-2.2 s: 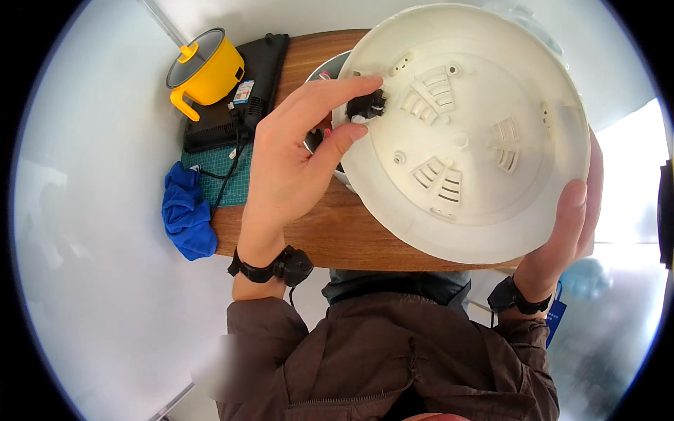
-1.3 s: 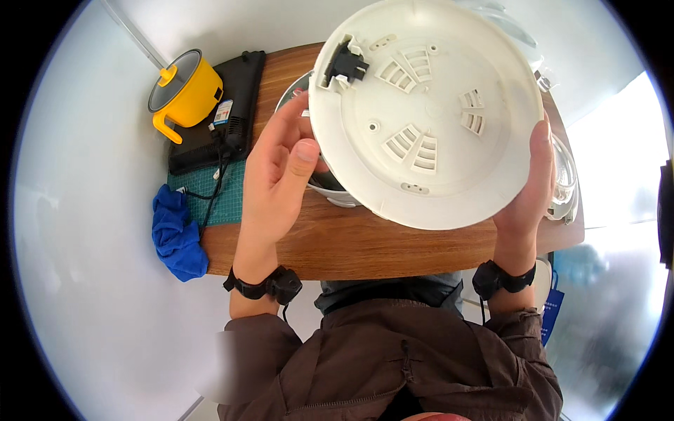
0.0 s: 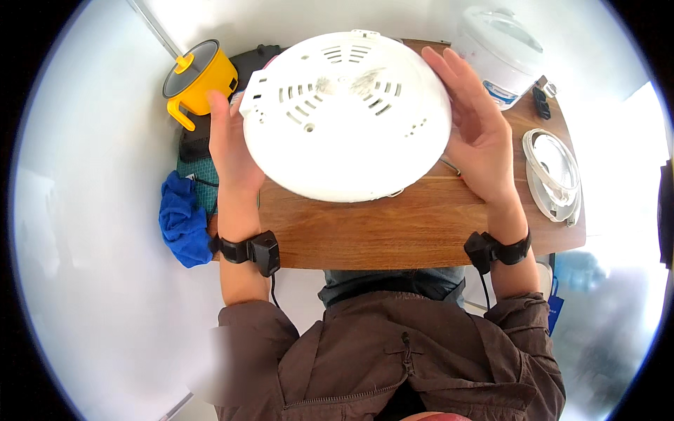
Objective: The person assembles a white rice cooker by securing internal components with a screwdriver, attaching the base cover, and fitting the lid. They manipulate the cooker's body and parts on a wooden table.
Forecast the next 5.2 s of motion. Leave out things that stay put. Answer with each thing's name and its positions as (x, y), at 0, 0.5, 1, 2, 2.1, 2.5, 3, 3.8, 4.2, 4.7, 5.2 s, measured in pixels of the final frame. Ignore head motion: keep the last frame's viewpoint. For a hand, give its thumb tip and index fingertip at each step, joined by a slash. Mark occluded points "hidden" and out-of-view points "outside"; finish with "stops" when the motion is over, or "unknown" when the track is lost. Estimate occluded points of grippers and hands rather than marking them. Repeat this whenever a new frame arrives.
white round vented base cover: (347, 114) (352, 121) (341, 57) (367, 100) (369, 98) (379, 96) (370, 76) (364, 111) (365, 108) (358, 110) (354, 111)
left hand: (213, 97)/(273, 72) (230, 93)/(281, 63) (237, 47)/(239, 25) (237, 74)/(269, 31) (241, 81)/(268, 34) (263, 105)/(276, 48) (249, 129)/(265, 60) (334, 172)/(287, 135) (348, 170)/(286, 134) (348, 174)/(281, 144) (356, 183)/(286, 154)
right hand: (431, 122)/(438, 55) (425, 141)/(440, 80) (460, 75)/(458, 4) (441, 156)/(468, 84) (447, 149)/(471, 85) (468, 149)/(476, 70) (448, 21)/(417, 16) (397, 47)/(382, 49) (391, 43)/(379, 51) (375, 43)/(365, 50) (367, 44)/(350, 51)

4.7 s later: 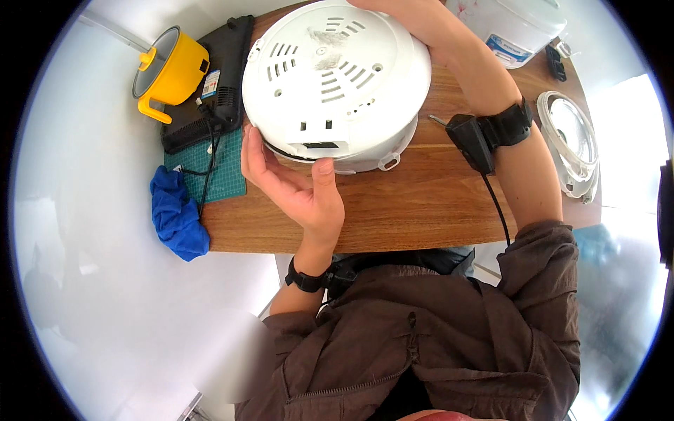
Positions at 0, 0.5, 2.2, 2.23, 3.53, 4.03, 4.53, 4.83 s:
white round vented base cover: (336, 77) (329, 80) (356, 66) (354, 65) (313, 67) (343, 68) (336, 71) (332, 70)
left hand: (328, 158)/(250, 131) (340, 166)/(259, 140) (270, 87)/(257, 51) (269, 85)/(256, 50) (226, 84)/(241, 54) (247, 83)/(255, 56) (241, 88)/(252, 60) (242, 90)/(252, 61)
right hand: outside/(341, 6) outside/(319, 10) (435, 92)/(436, 40) (433, 93)/(435, 40) (360, 89)/(380, 23) (415, 80)/(462, 26) (414, 94)/(424, 34) (425, 77)/(426, 32)

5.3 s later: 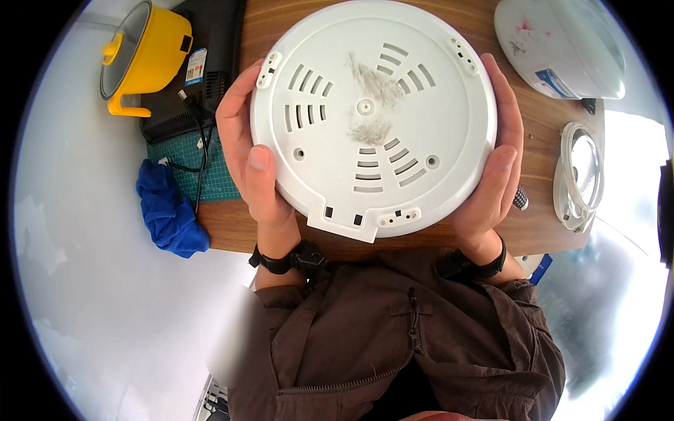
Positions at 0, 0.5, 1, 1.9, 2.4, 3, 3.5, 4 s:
white round vented base cover: (372, 116) (368, 114) (370, 111) (374, 110) (377, 105) (375, 110) (374, 134) (390, 159)
left hand: (259, 152)/(252, 71) (249, 170)/(254, 67) (261, 203)/(244, 91) (258, 225)/(240, 90) (273, 205)/(248, 93) (273, 189)/(252, 93) (271, 178)/(250, 85) (282, 210)/(274, 84)
right hand: (519, 153)/(495, 69) (513, 158)/(495, 65) (515, 144)/(499, 60) (518, 115)/(485, 52) (502, 148)/(486, 58) (505, 144)/(489, 58) (513, 131)/(503, 52) (525, 156)/(501, 64)

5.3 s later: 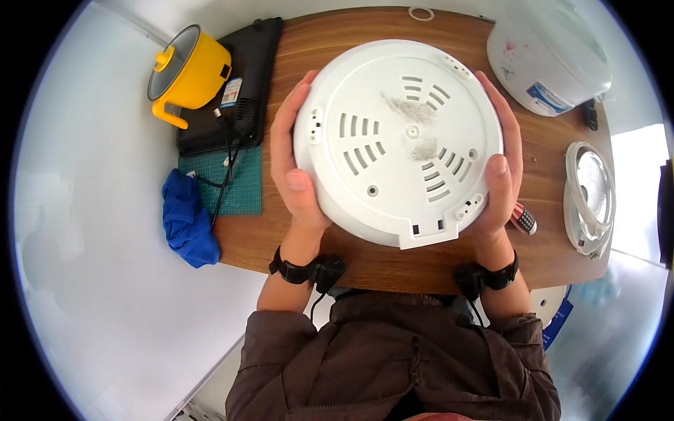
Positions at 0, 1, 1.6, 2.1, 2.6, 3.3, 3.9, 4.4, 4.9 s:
white round vented base cover: (400, 142) (413, 142) (414, 140) (415, 140) (414, 139) (417, 144) (414, 146) (407, 151) (440, 128)
left hand: (295, 177)/(303, 83) (268, 169)/(304, 76) (261, 139)/(292, 77) (266, 147)/(290, 78) (289, 160)/(291, 88) (302, 100)/(329, 59) (305, 107)/(341, 54) (314, 89)/(351, 46) (329, 73)/(372, 37)
right hand: (500, 157)/(487, 86) (510, 168)/(490, 93) (503, 176)/(494, 102) (500, 168)/(491, 99) (499, 165)/(487, 98) (497, 162)/(489, 97) (509, 168)/(491, 92) (523, 164)/(497, 94) (534, 127)/(501, 73)

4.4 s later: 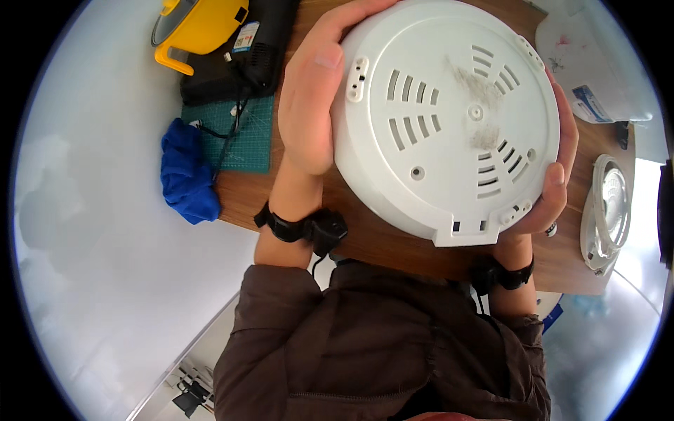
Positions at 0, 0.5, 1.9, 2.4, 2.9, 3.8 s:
white round vented base cover: (451, 122) (486, 104) (530, 113) (510, 121) (468, 154) (446, 158)
white floral rice cooker body: hidden (407, 160) (444, 167) (426, 170) (406, 197) (425, 212)
left hand: (355, 23)/outside (370, 14)/outside (497, 42)/outside (450, 38)/outside (373, 93)/(402, 4) (345, 68)/(383, 9)
right hand: (570, 169)/(550, 84) (584, 131)/(556, 64) (594, 134)/(567, 76) (591, 134)/(560, 71) (602, 145)/(564, 61) (601, 141)/(557, 57)

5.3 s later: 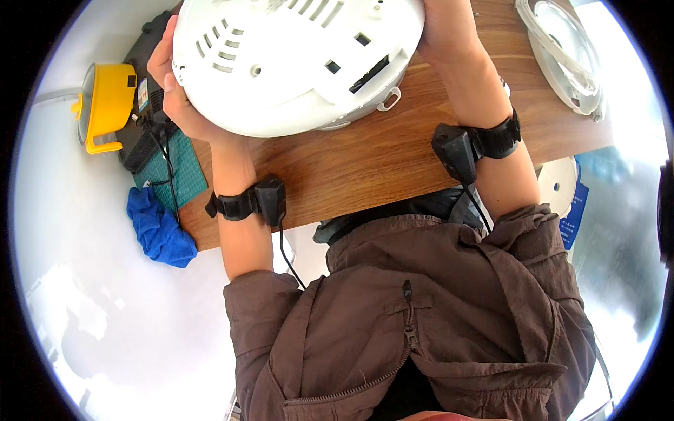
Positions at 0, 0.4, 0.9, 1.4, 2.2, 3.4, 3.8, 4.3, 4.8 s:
white round vented base cover: (298, 55) (303, 59) (302, 49) (256, 39) (243, 54) (239, 91) (235, 87) (237, 93) (228, 89)
white floral rice cooker body: (363, 109) (366, 112) (378, 107) hidden hidden outside outside outside outside
left hand: (166, 73)/(178, 24) (146, 86)/(178, 23) (150, 83)/(189, 14) (123, 133)/(142, 34) (118, 159)/(122, 72) (142, 206)/(107, 138) (154, 192)/(117, 129) (158, 192)/(125, 128) (152, 178)/(123, 109)
right hand: outside outside outside outside (395, 85)/outside (335, 115)/outside (352, 111)/outside (344, 104)/(273, 13) (317, 123)/(271, 2)

